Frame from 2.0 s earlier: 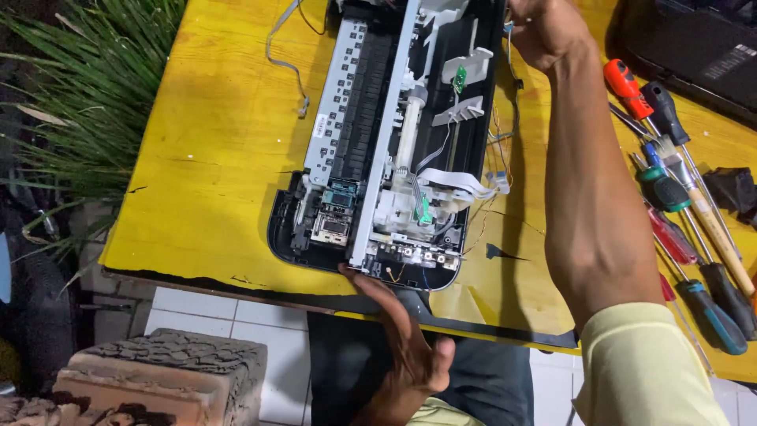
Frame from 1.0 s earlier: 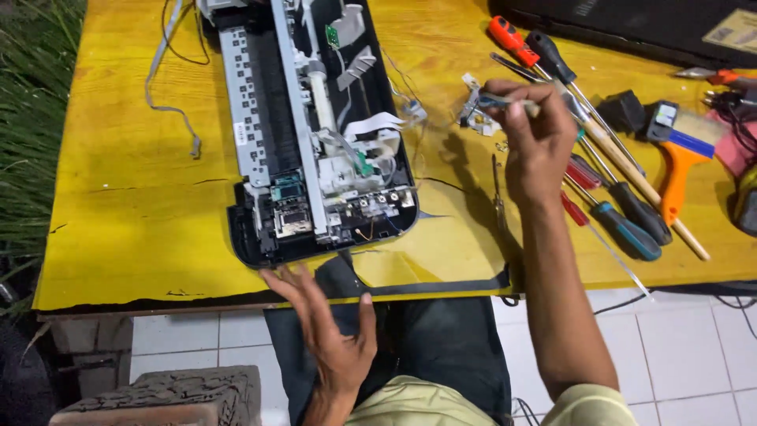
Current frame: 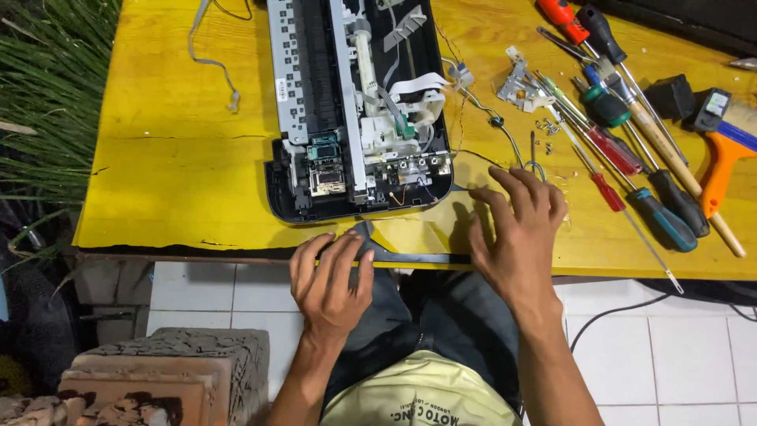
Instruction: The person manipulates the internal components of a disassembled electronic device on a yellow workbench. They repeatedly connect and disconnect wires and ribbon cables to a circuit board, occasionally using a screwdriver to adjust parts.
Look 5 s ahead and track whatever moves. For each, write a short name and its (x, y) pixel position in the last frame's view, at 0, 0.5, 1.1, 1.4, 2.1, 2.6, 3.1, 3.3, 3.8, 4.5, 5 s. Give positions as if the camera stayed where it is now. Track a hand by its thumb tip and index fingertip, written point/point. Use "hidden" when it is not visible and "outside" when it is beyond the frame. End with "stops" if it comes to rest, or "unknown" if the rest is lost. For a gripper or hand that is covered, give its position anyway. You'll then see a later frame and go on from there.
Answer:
left hand: (370, 251)/(362, 236) (365, 184)/(363, 154) (365, 170)/(371, 154) (370, 188)/(373, 147) (374, 193)/(373, 150) (376, 193)/(377, 151) (375, 194)/(366, 140) (372, 195)/(362, 144) (368, 196)/(361, 145) (364, 192)/(342, 150) (371, 194)/(353, 164)
right hand: (481, 216)/(475, 193) (434, 180)/(441, 141) (432, 162)/(432, 150) (433, 163)/(430, 153) (432, 161)/(426, 153) (429, 165)/(428, 144) (383, 165)/(384, 152) (384, 163)/(388, 152) (382, 161)/(389, 148) (383, 163)/(392, 151) (410, 172)/(406, 146)

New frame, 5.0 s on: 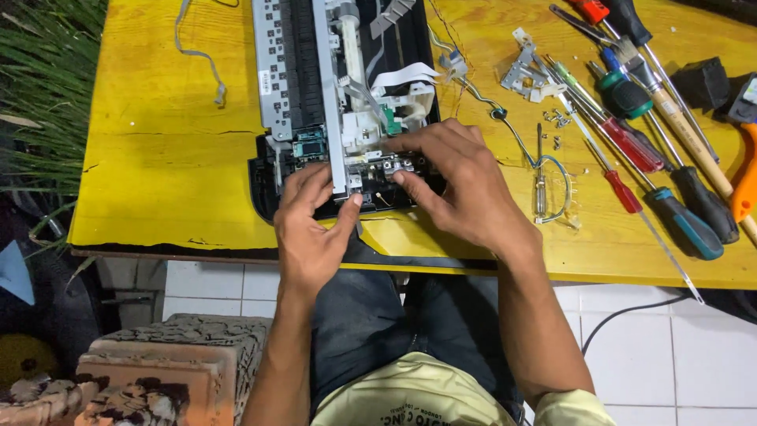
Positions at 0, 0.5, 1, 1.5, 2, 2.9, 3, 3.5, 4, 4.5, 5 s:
disassembled printer chassis: (344, 92) (350, 92) (348, 95) (341, 106) (323, 125) (321, 122) (341, 122) (336, 117) (321, 112) (319, 108) (324, 104)
left hand: (356, 197)/(338, 165) (360, 197)/(319, 149) (360, 199)/(327, 154) (355, 211)/(338, 188) (337, 223)/(330, 193) (313, 223)/(316, 194) (300, 229)/(304, 205) (272, 203)/(252, 178) (222, 203)/(191, 164) (237, 223)/(172, 209) (237, 219)/(178, 207)
right hand: (392, 176)/(388, 147) (403, 178)/(399, 149) (426, 171)/(438, 125) (432, 173)/(446, 128) (409, 176)/(431, 130) (401, 181)/(426, 135) (403, 182)/(426, 136) (437, 174)/(424, 121) (396, 208)/(419, 154) (506, 58)/(504, 40) outside

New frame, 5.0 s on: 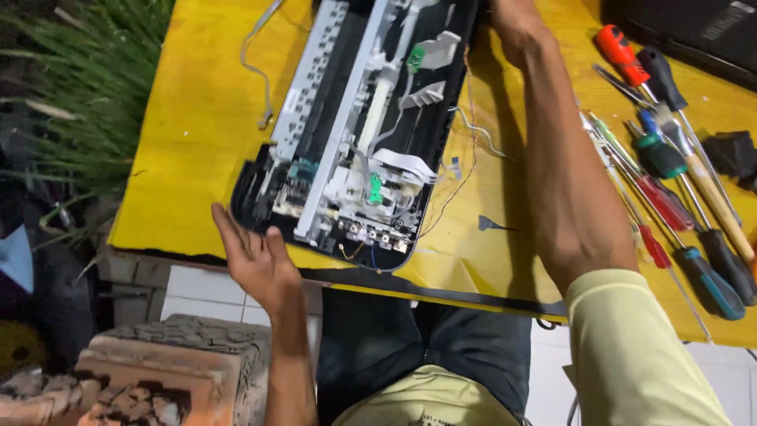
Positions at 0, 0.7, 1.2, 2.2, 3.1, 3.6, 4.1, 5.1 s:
disassembled printer chassis: (361, 124) (379, 106) (392, 98) (379, 103) (372, 107) stops
left hand: (270, 228)/(213, 211) (219, 160)/(185, 111) (223, 131)/(196, 77) (300, 219)/(288, 209) (296, 217)/(286, 211) (301, 218)/(290, 212) stops
right hand: outside (548, 36)/(527, 37) (566, 59)/(545, 58) (459, 215)/(446, 207) (452, 220)/(441, 211) (352, 224)/(325, 211) (323, 204)/(313, 201) (328, 220)/(313, 206)

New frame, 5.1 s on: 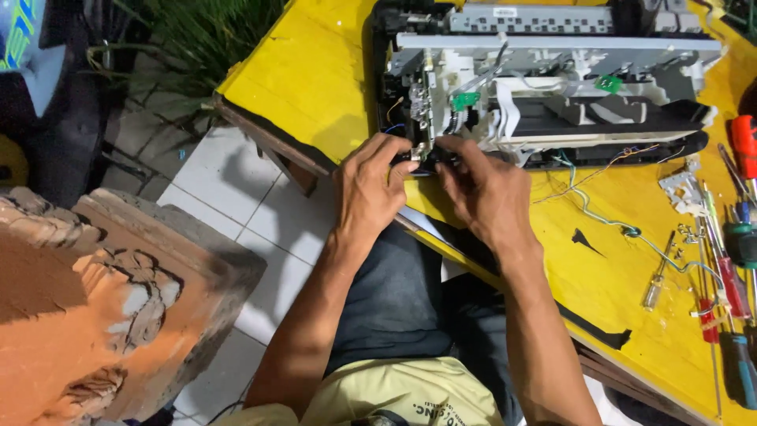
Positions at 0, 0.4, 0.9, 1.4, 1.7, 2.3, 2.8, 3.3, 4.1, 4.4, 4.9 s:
disassembled printer chassis: (538, 85) (542, 86) (544, 88) (560, 95) (560, 95) (547, 99) (534, 105) (520, 118) (576, 151) (587, 149) (604, 145)
left hand: (414, 162)/(412, 150) (413, 162)/(410, 149) (411, 160)/(409, 149) (352, 138)/(354, 115) (375, 53)/(365, 17) (383, 66)/(381, 45) (394, 91)/(395, 64) (418, 207)/(412, 158) (511, 278)/(521, 220) (502, 239)/(513, 206) (588, 209)/(592, 198)
right hand: (442, 172)/(440, 150) (442, 171)/(439, 147) (445, 169)/(438, 150) (547, 210)/(560, 182) (540, 219)/(566, 187) (494, 201)/(550, 172) (507, 205)/(541, 178) (595, 180)/(594, 153) (695, 158)/(656, 142) (728, 189)/(722, 171) (613, 246)/(624, 238)

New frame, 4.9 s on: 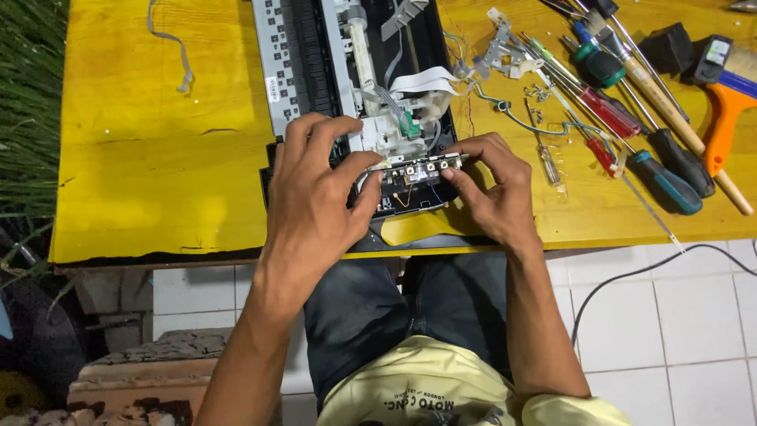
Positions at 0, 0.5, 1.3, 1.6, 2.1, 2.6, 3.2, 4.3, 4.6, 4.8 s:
disassembled printer chassis: (357, 101) (359, 90) (361, 101) (359, 110) (357, 107) (368, 110) (378, 113) (375, 114) (369, 110) (369, 105)
left hand: (378, 168)/(375, 157) (380, 161)/(375, 159) (379, 159)/(375, 163) (379, 161)/(373, 158) (383, 164)/(374, 158) (379, 165)/(378, 160) (380, 158)/(379, 154) (328, 160)/(329, 164) (326, 188)/(320, 181) (281, 240)/(272, 233)
right hand: (442, 169)/(449, 155) (441, 168)/(446, 156) (442, 164)/(447, 151) (442, 165)/(446, 152) (436, 164)/(445, 149) (438, 168)/(447, 154) (446, 159)/(448, 151) (397, 169)/(399, 155) stops

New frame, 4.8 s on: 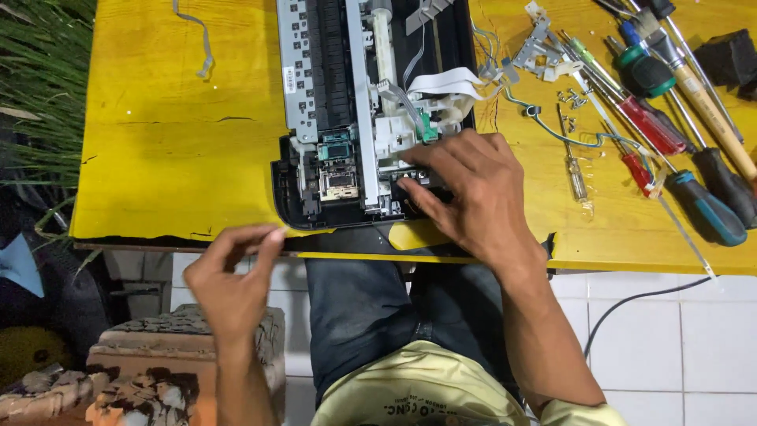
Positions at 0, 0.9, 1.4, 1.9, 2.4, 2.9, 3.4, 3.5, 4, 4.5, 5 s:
left hand: (280, 233)/(271, 226) (212, 261)/(190, 237) (341, 202)/(331, 168) (379, 199)/(364, 168) (372, 213)/(356, 173) (370, 212)/(346, 168) (349, 205)/(342, 173) (349, 199)/(347, 172) (389, 202)/(364, 169) (389, 197)/(368, 175) (389, 206)/(363, 172)
right hand: (397, 175)/(406, 155) (392, 186)/(383, 172) (521, 171)/(518, 150) (472, 184)/(482, 157) (475, 181)/(483, 159) (473, 183)/(482, 163) (483, 179)/(497, 159) (480, 179)/(486, 166) (471, 186)/(476, 178) (470, 190)/(475, 181) (461, 184)/(466, 156)

